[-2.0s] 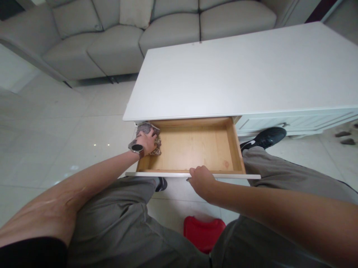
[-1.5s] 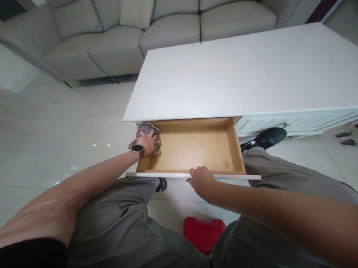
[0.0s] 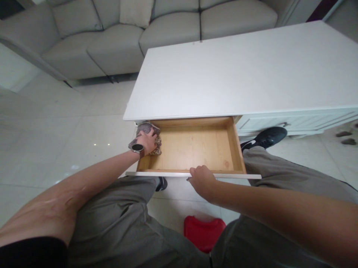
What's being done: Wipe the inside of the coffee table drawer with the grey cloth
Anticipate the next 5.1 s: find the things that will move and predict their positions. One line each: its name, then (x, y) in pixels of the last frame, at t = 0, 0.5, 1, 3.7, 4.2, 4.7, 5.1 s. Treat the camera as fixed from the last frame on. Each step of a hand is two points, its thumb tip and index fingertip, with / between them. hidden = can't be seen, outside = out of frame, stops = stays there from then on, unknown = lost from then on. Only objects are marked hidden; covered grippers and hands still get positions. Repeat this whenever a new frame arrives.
grey patterned cloth: (148, 137) (149, 137) hidden hidden hidden (168, 129) (167, 129)
right hand: (197, 188)/(195, 184) (197, 187)/(195, 184) (195, 181)/(195, 183) (195, 180)/(194, 179) (197, 183)/(196, 178) (197, 189)/(196, 180) (198, 193)/(196, 183)

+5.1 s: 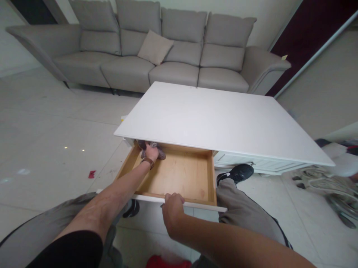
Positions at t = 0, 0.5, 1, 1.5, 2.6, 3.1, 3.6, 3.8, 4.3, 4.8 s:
grey patterned cloth: (153, 150) (177, 154) (205, 161) (205, 161) (206, 161) (206, 164) (206, 186) (208, 194) (201, 176) (198, 164)
left hand: (156, 148)/(148, 141) (180, 152)/(172, 146) (207, 160)/(206, 151) (206, 162)/(210, 152) (208, 160)/(209, 153) (207, 168)/(212, 157) (205, 189)/(218, 182) (205, 198)/(219, 194) (200, 176)/(213, 176) (200, 157)/(201, 156)
right hand: (169, 224)/(169, 211) (169, 218)/(170, 208) (163, 207)/(166, 200) (168, 206)/(169, 205) (166, 220)/(167, 213) (166, 221)/(168, 210) (161, 207)/(164, 218) (170, 193)/(173, 213) (167, 226)/(168, 215) (174, 241)/(168, 215)

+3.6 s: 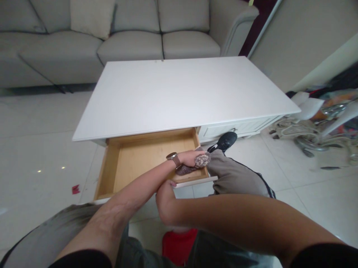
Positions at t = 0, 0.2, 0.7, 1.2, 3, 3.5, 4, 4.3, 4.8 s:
grey patterned cloth: (196, 163) (199, 169) (188, 156) (183, 145) hidden (148, 160) (170, 168) (184, 173) (141, 179)
left hand: (195, 166)/(206, 156) (197, 173)/(209, 166) (187, 156)/(200, 152) (183, 138)/(185, 137) unknown
right hand: (157, 195)/(163, 203) (163, 181)/(170, 196) (167, 209)/(166, 200) (176, 219)/(166, 200) (169, 202)/(166, 197) (167, 203)/(166, 196) (152, 215)/(152, 206) (150, 243)/(154, 242) (157, 241)/(156, 241)

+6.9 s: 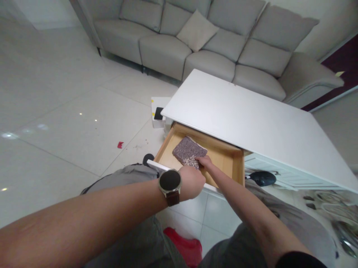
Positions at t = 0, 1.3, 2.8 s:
grey patterned cloth: (189, 152) (220, 145) (222, 159)
left hand: (198, 186)/(198, 188) (215, 143)/(217, 136) (218, 155)/(226, 145)
right hand: (195, 158)/(198, 156) (237, 142)/(231, 145) (233, 146)/(240, 127)

